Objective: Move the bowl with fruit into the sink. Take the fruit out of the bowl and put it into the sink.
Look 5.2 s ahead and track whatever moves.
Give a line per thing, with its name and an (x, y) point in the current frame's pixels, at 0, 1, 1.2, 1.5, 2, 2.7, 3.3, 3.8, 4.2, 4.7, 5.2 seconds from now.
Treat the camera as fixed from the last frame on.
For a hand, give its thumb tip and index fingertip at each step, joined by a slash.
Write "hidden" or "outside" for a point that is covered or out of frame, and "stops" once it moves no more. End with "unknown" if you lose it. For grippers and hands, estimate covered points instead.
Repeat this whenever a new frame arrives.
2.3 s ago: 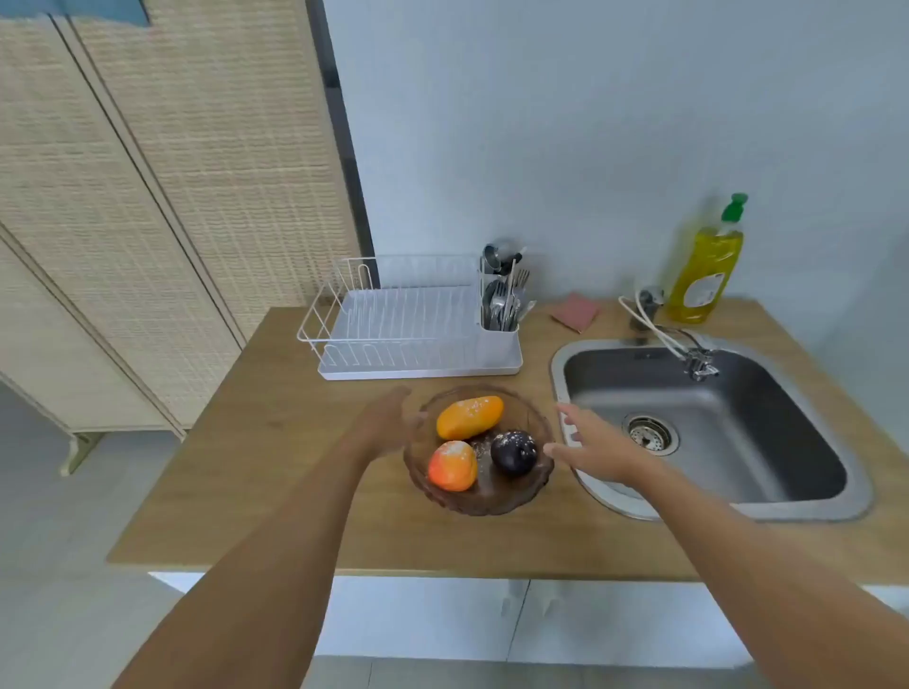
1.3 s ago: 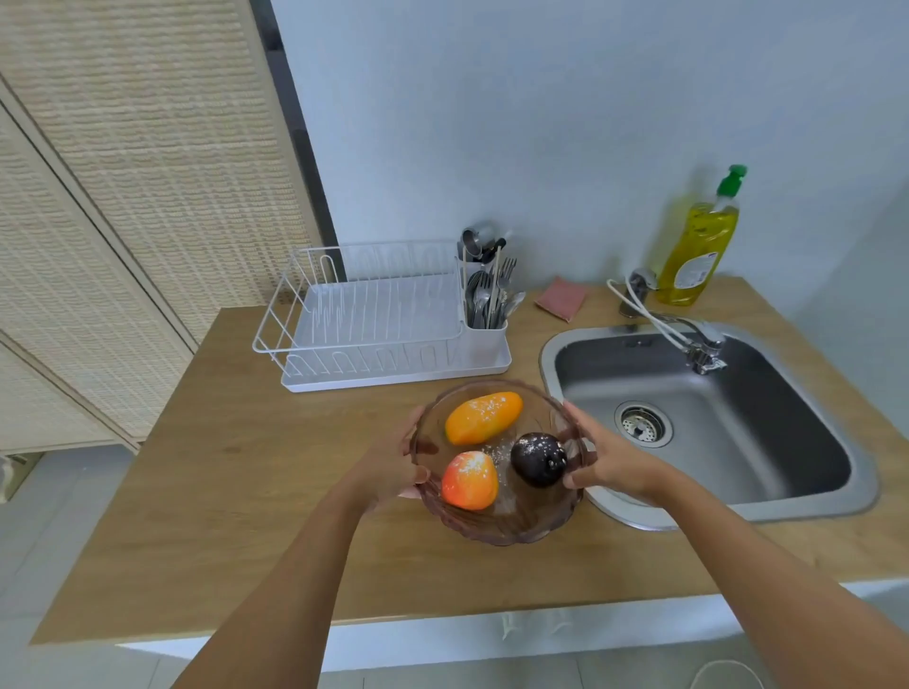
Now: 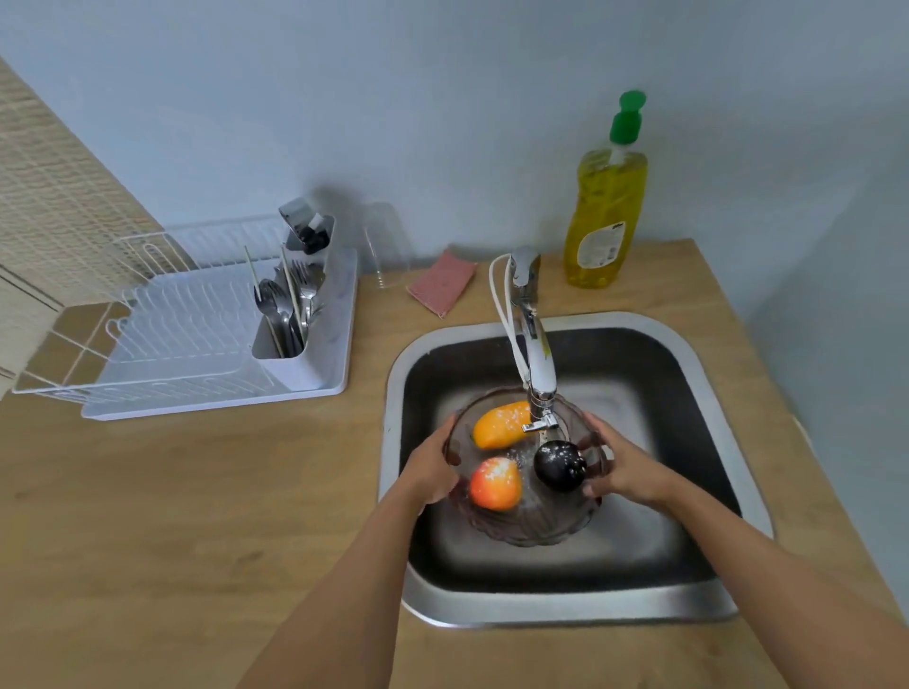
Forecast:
tinted glass bowl with scalloped rim: (525, 466) (515, 446) stops
yellow-orange mango: (504, 425) (497, 405) (495, 404) (495, 404) (494, 405) (622, 501) (630, 539) (627, 494) stops
red-yellow peach: (496, 483) (487, 464) (488, 464) (488, 464) (488, 464) (488, 464) (488, 464) (489, 464) (493, 463) (511, 434) (574, 390)
dark purple plum: (560, 465) (542, 445) (545, 447) (545, 447) (545, 447) (545, 447) (545, 447) (545, 447) (544, 448) (579, 414) (624, 432)
left hand: (461, 479)/(457, 412) (451, 456)/(445, 400) (451, 455)/(445, 398) (452, 452)/(444, 396) (453, 453)/(447, 396) (447, 453)/(448, 398) (444, 451)/(429, 398) (494, 476)/(476, 417) (501, 490)/(487, 430) (520, 455)/(507, 403) (575, 425)/(571, 372)
right hand: (591, 499)/(577, 418) (561, 450)/(568, 392) (535, 410)/(532, 372) (505, 414)/(501, 376) (511, 424)/(507, 389) (634, 525)/(616, 476) (653, 562)/(625, 509) (563, 462)/(557, 402) (548, 463)/(539, 413) (577, 436)/(571, 390) (627, 455)/(620, 407)

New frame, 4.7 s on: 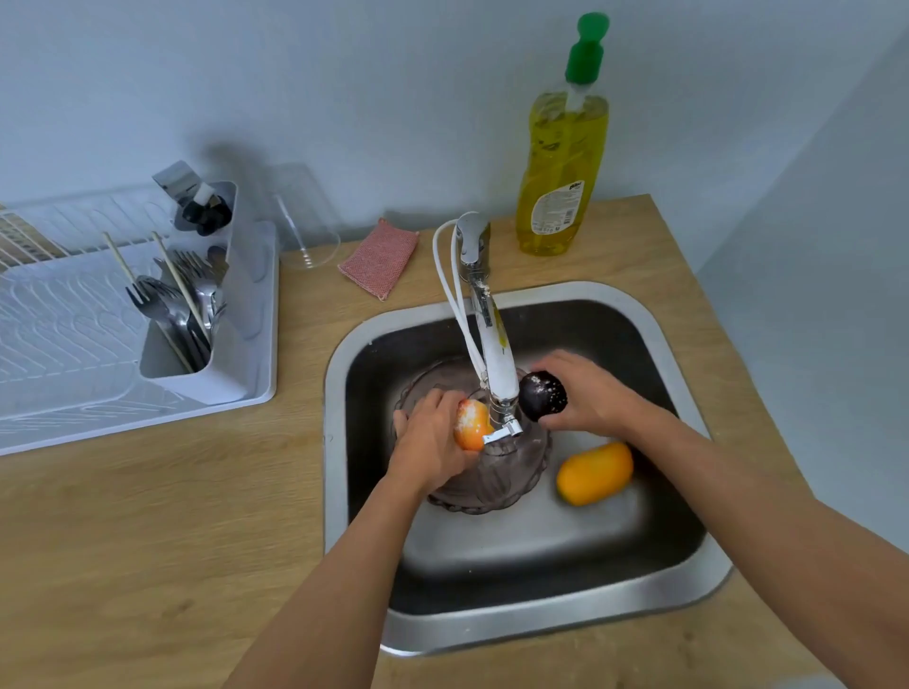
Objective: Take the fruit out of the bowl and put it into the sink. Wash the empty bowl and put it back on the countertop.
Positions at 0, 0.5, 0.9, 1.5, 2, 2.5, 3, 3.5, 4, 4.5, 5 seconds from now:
tinted glass bowl with scalloped rim: (473, 439) (473, 439) (473, 439) (473, 439) (473, 439) (477, 437) (478, 432) (479, 420) stops
red-yellow peach: (470, 425) (535, 372) (564, 356) (568, 369) (560, 387) stops
dark purple plum: (541, 395) (588, 411) (581, 415) (583, 421) (598, 426) stops
left hand: (481, 449)/(464, 392) (538, 410)/(530, 353) (563, 383)/(566, 333) (567, 394)/(570, 348) (499, 376)/(485, 343) (423, 423)/(401, 395) (403, 430)/(401, 388) (396, 418)/(393, 371) (396, 411)/(395, 362) stops
right hand: (541, 424)/(531, 373) (593, 439)/(583, 386) (587, 438)/(581, 399) (589, 445)/(578, 399) (577, 396)/(572, 343) (449, 296)/(451, 234) (435, 262)/(447, 236) (436, 262)/(452, 244) (436, 262)/(450, 245) (432, 256)/(447, 246) (431, 252)/(450, 247)

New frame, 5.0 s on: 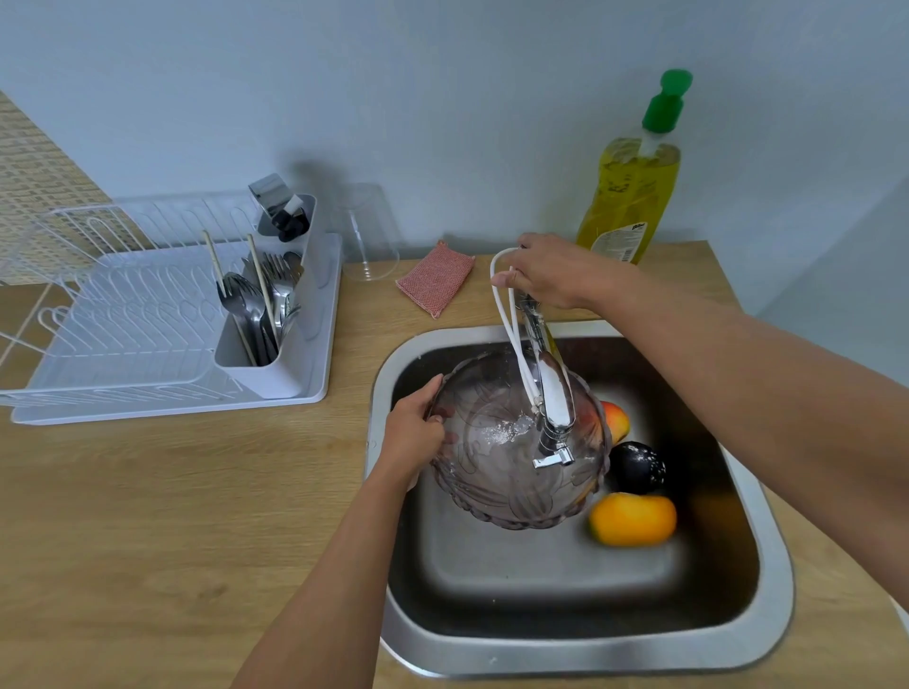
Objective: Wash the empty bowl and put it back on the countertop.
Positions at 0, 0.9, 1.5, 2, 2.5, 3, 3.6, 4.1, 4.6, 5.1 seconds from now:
tinted glass bowl with scalloped rim: (520, 440) (540, 458) (530, 439) (535, 439) (544, 452) (531, 445) (542, 462) (514, 429) (535, 446) (512, 428)
left hand: (433, 422)/(437, 374) (454, 419)/(463, 376) (443, 412)/(454, 368) (449, 411)/(473, 374) (457, 419)/(488, 391) (447, 413)/(473, 378) (462, 417)/(493, 384) (434, 404)/(447, 363) (444, 418)/(465, 375) (428, 408)/(446, 353)
right hand: (493, 277)/(508, 274) (509, 508)/(483, 458) (489, 507)/(460, 467) (499, 485)/(480, 438) (492, 512)/(459, 478) (506, 521)/(476, 481) (487, 429)/(493, 356) (537, 453)/(539, 376) (557, 436)/(564, 363) (533, 529)/(499, 487)

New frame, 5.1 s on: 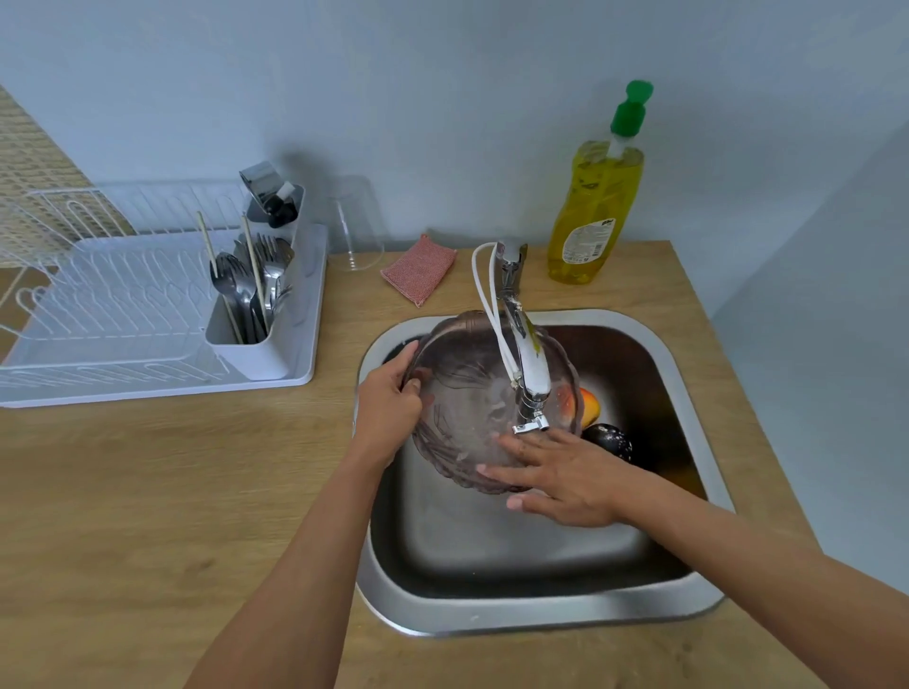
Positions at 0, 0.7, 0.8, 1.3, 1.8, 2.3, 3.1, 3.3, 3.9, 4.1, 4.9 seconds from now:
tinted glass bowl with scalloped rim: (491, 403) (484, 416) (494, 427) (506, 430) (458, 413) (444, 403) (420, 392) (416, 385) (399, 343) (396, 333) (402, 285)
yellow-orange mango: (596, 495) (596, 495) (596, 495) (596, 495) (596, 495) (606, 500) (533, 497) (519, 491) (516, 476) (519, 473) (520, 463)
left hand: (413, 387)/(431, 333) (406, 409)/(408, 366) (417, 414)/(440, 372) (427, 412)/(452, 374) (385, 395)/(397, 342) (378, 386)/(390, 329) (340, 385)/(353, 325) (329, 378)/(343, 317) (314, 336)/(328, 266) (304, 325)/(309, 255) (291, 269)/(302, 200)
right hand: (511, 495)/(480, 460) (503, 483)/(487, 454) (481, 489)/(461, 458) (480, 456)/(467, 397) (546, 460)/(544, 441) (610, 509)/(590, 462) (541, 517)/(524, 459) (526, 511)/(512, 453) (508, 490)/(492, 439) (510, 489)/(490, 439) (509, 484)/(485, 436)

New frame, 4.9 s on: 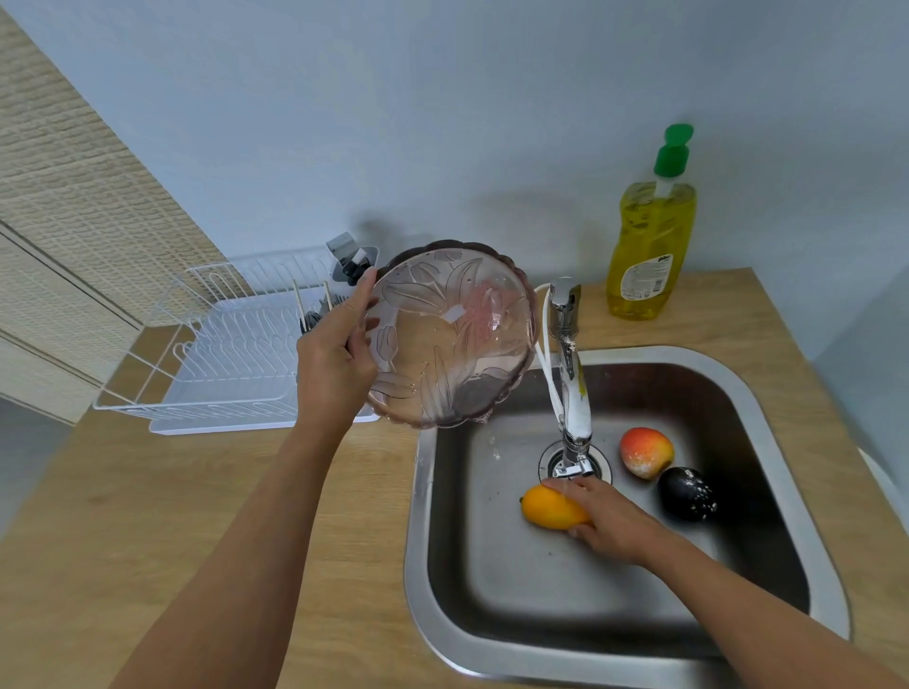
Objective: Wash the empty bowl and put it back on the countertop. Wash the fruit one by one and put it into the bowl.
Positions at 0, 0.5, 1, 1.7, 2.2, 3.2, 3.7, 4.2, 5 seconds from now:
tinted glass bowl with scalloped rim: (449, 334) (453, 308) (425, 358) (314, 531) (287, 526) (261, 552) stops
yellow-orange mango: (555, 507) (556, 507) (555, 508) (543, 513) (542, 513) (549, 503) (561, 492) stops
left hand: (354, 326)/(362, 270) (345, 317)/(350, 259) (332, 366)/(322, 307) (211, 572)/(212, 513) (196, 568)/(199, 512) (447, 516)/(451, 480) (553, 525)/(550, 456) stops
right hand: (569, 528)/(544, 476) (569, 528)/(544, 474) (569, 529)/(543, 474) (563, 538)/(536, 482) (557, 539)/(532, 482) (558, 528)/(554, 472) (566, 527)/(560, 455) (558, 511)/(559, 457) (572, 513)/(566, 458)

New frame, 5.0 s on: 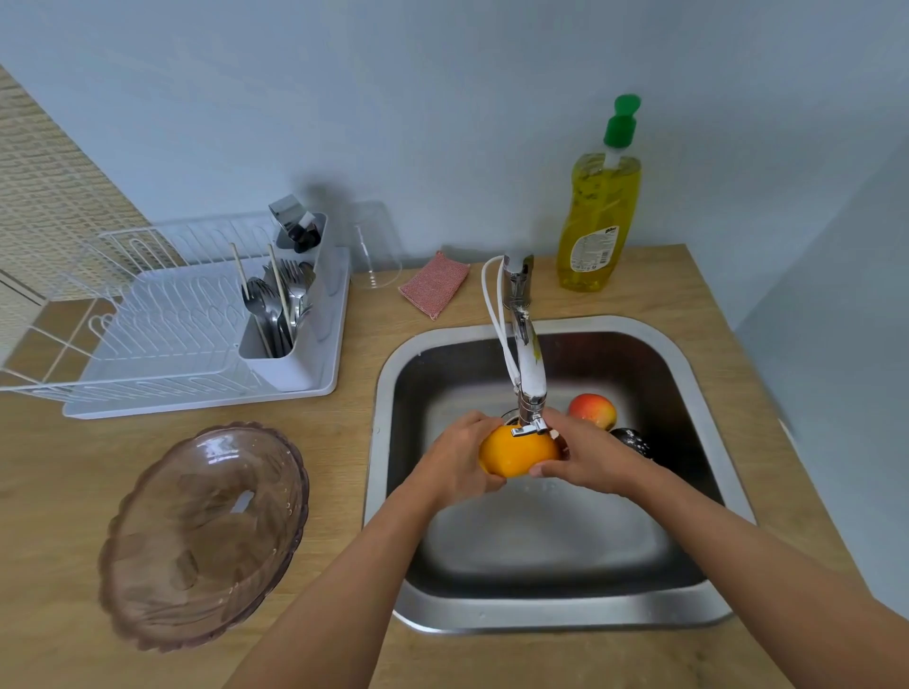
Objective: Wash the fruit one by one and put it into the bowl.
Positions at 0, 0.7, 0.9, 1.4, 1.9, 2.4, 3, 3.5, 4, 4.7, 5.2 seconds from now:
yellow-orange mango: (518, 450) (518, 447) (517, 443) (517, 444) (519, 438) (521, 441) (518, 437) (515, 435) (502, 429) (471, 432) (345, 418)
dark purple plum: (631, 445) (631, 445) (631, 445) (631, 445) (631, 445) (631, 445) (631, 445) (631, 445) (631, 445) (617, 454) (535, 458)
left hand: (512, 483)/(504, 419) (514, 475)/(504, 418) (513, 471)/(505, 408) (514, 468)/(508, 416) (511, 471)/(508, 406) (512, 472)/(507, 411) (513, 468)/(505, 406) (511, 464)/(502, 406) (503, 462)/(497, 402) (472, 467)/(462, 402) (353, 458)/(332, 393)
right hand: (527, 474)/(521, 422) (524, 478)/(518, 418) (523, 471)/(520, 411) (522, 468)/(521, 421) (524, 464)/(522, 409) (528, 463)/(522, 418) (528, 460)/(523, 413) (527, 460)/(523, 412) (554, 432)/(562, 412) (617, 482)/(617, 433) (534, 491)/(528, 443)

